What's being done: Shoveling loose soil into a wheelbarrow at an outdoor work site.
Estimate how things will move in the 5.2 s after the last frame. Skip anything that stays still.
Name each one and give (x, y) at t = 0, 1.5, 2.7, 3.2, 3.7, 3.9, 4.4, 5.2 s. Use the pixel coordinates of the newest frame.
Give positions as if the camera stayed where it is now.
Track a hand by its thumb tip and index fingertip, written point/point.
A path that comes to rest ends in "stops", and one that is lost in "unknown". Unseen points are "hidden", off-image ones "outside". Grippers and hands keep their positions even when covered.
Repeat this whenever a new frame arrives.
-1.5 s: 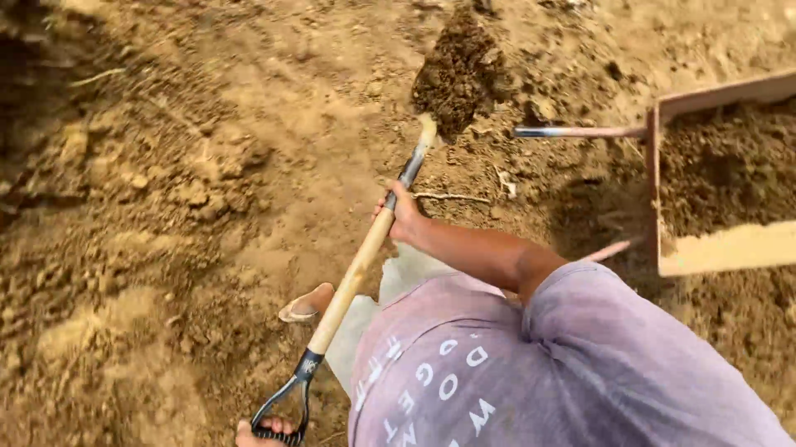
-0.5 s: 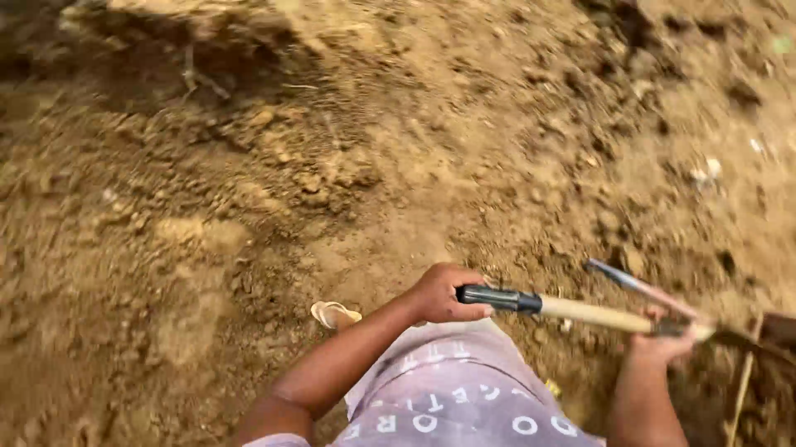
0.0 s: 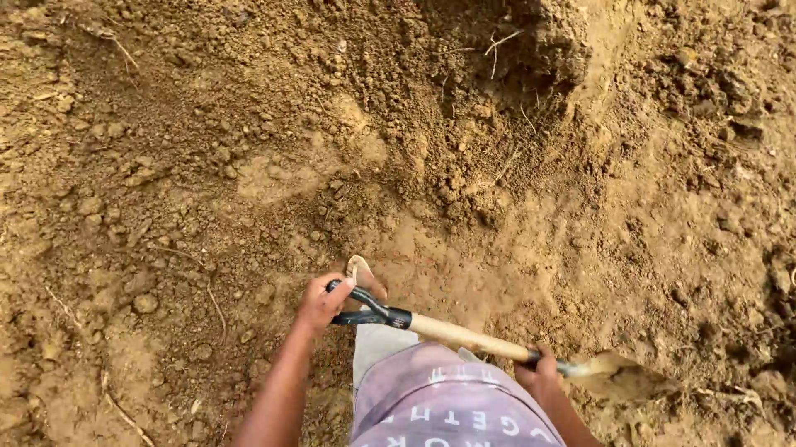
wooden-shafted shovel with black D-grip: (485, 344) (303, 163) (261, 50) outside outside outside outside outside
left hand: (352, 285)/(350, 297) (211, 176)/(198, 188) outside outside outside outside outside outside
right hand: (541, 345)/(532, 348) (336, 165)/(332, 178) (308, 109)/(302, 120) (283, 82)/(266, 91) (207, 231)/(213, 232) (150, 234)/(157, 236) (214, 114)/(216, 121) (288, 1)/(284, 4)

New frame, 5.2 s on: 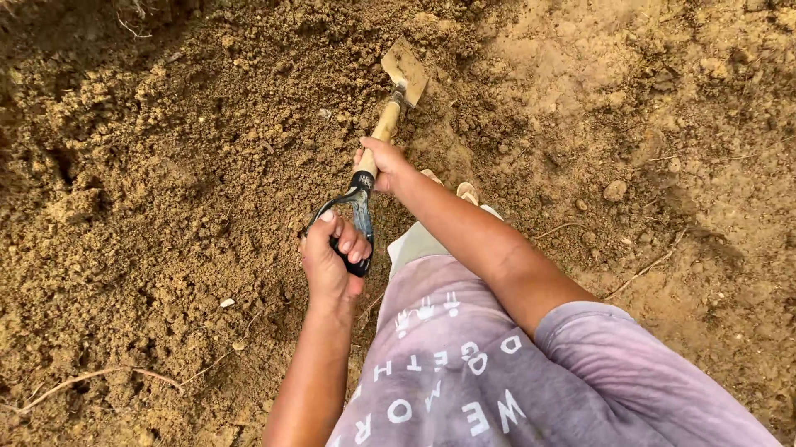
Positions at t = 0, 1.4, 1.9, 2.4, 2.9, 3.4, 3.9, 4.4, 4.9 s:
wooden-shafted shovel with black D-grip: (381, 137) (420, 104) (433, 126) (423, 121) (413, 56) (370, 73) (398, 61) (389, 29) (388, 45)
left hand: (326, 220)/(335, 241) (371, 178)/(379, 206) (378, 184)/(387, 211) (397, 194)/(402, 219) (377, 104)/(382, 135) (281, 111)/(291, 133) (345, 97)/(353, 120) (318, 35)/(327, 59) (312, 62)/(321, 85)
right hand: (361, 144)/(360, 151) (410, 161)/(410, 169) (419, 236)/(426, 246) (399, 131)/(389, 144) (389, 108)/(388, 117) (341, 98)/(343, 105) (376, 93)/(375, 101) (363, 65)/(365, 75) (361, 70)/(361, 80)

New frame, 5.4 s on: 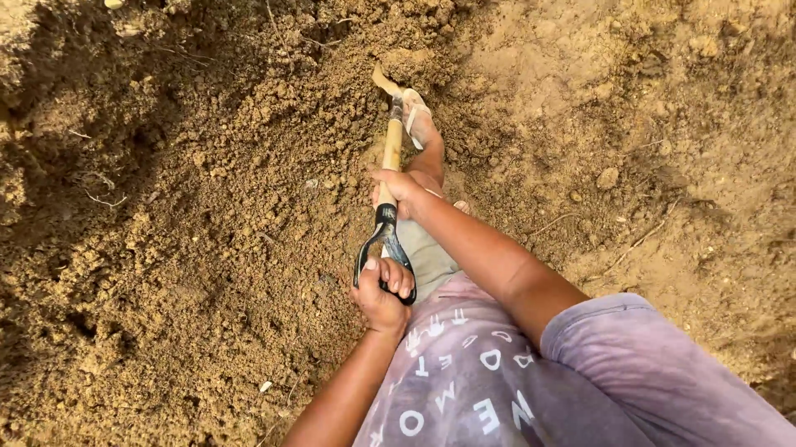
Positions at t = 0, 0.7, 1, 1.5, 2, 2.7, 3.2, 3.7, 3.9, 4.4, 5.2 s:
wooden-shafted shovel with black D-grip: (392, 159) (386, 191) (374, 184) (376, 177) (344, 204) (355, 209) (367, 225) (513, 96) outside (577, 98) (434, 155)
left hand: (367, 273)/(380, 292) (336, 291)/(352, 305) (317, 301)/(333, 314) (319, 286)/(339, 301) (263, 317)/(278, 320) (276, 323)/(286, 325) (319, 343)/(336, 355) unknown
right hand: (369, 184)/(373, 192) (360, 196)/(366, 200) (351, 205)/(365, 204) (360, 197)/(368, 201) (329, 226)/(336, 236) (371, 160)/(373, 168) (371, 162)/(370, 167) (557, 39)/(556, 44) outside (587, 58)/(584, 58) (414, 144)/(413, 149)

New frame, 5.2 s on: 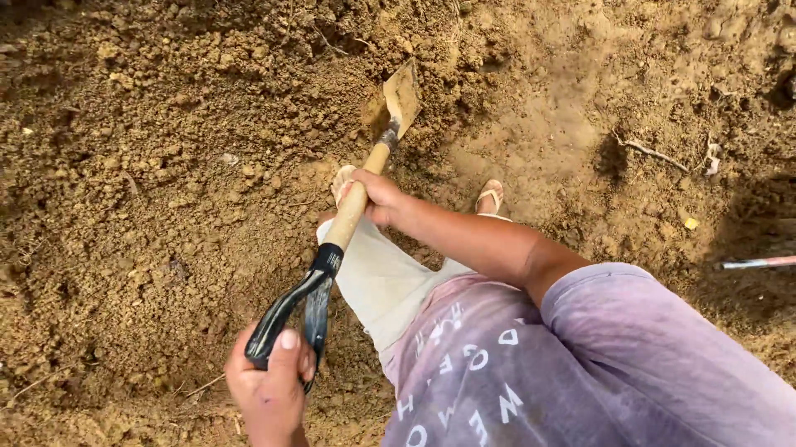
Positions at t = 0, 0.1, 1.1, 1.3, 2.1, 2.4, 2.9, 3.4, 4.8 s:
wooden-shafted shovel with black D-grip: (361, 192) (340, 188) (266, 294) (247, 321) (220, 311) (226, 317) (254, 322) (266, 333) (293, 250)
left hand: (293, 327)/(296, 333) (278, 287)/(278, 290) (73, 436)/outside outside outside outside outside outside (157, 363)/(144, 397)
right hand: (352, 171)/(349, 176) (350, 159)/(343, 170) (201, 275)/(209, 277) (176, 308)/(191, 303) (186, 299)/(184, 303) (190, 302)/(191, 306) (200, 305)/(198, 308) (218, 303)/(211, 305) (246, 246)/(239, 258)

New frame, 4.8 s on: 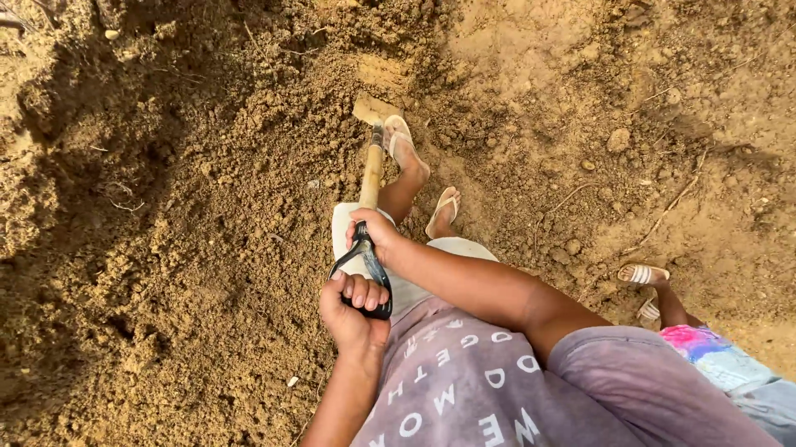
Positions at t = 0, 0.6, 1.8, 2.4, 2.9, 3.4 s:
wooden-shafted shovel with black D-grip: (371, 181) (358, 157) (347, 144) (334, 168) (327, 192) (339, 188)
left hand: (338, 273)/(345, 294) (332, 242)/(339, 266) (300, 217)/(313, 238) (273, 242)/(293, 259) (258, 287)/(274, 295) (298, 289)/(311, 292)
right hand: (350, 211)/(352, 221) (347, 203)/(352, 210) (331, 188)/(334, 194) (316, 191)/(321, 197) (306, 228)/(315, 233) (361, 181)/(370, 180)

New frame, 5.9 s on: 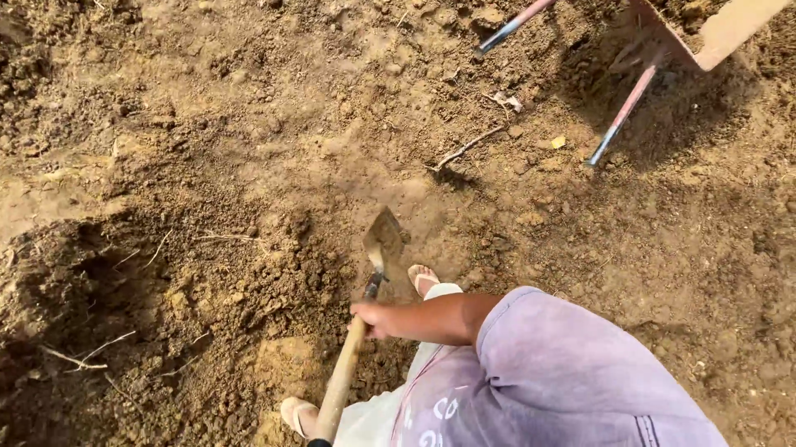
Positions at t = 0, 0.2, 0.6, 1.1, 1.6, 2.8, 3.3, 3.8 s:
wooden-shafted shovel with black D-grip: (348, 356) (343, 351) (317, 355) (276, 380) (292, 380) outside outside outside
right hand: (350, 311)/(356, 315) (331, 345)/(338, 345) (330, 359)/(334, 360) (307, 366)/(313, 366) (325, 373)/(327, 381) outside outside outside

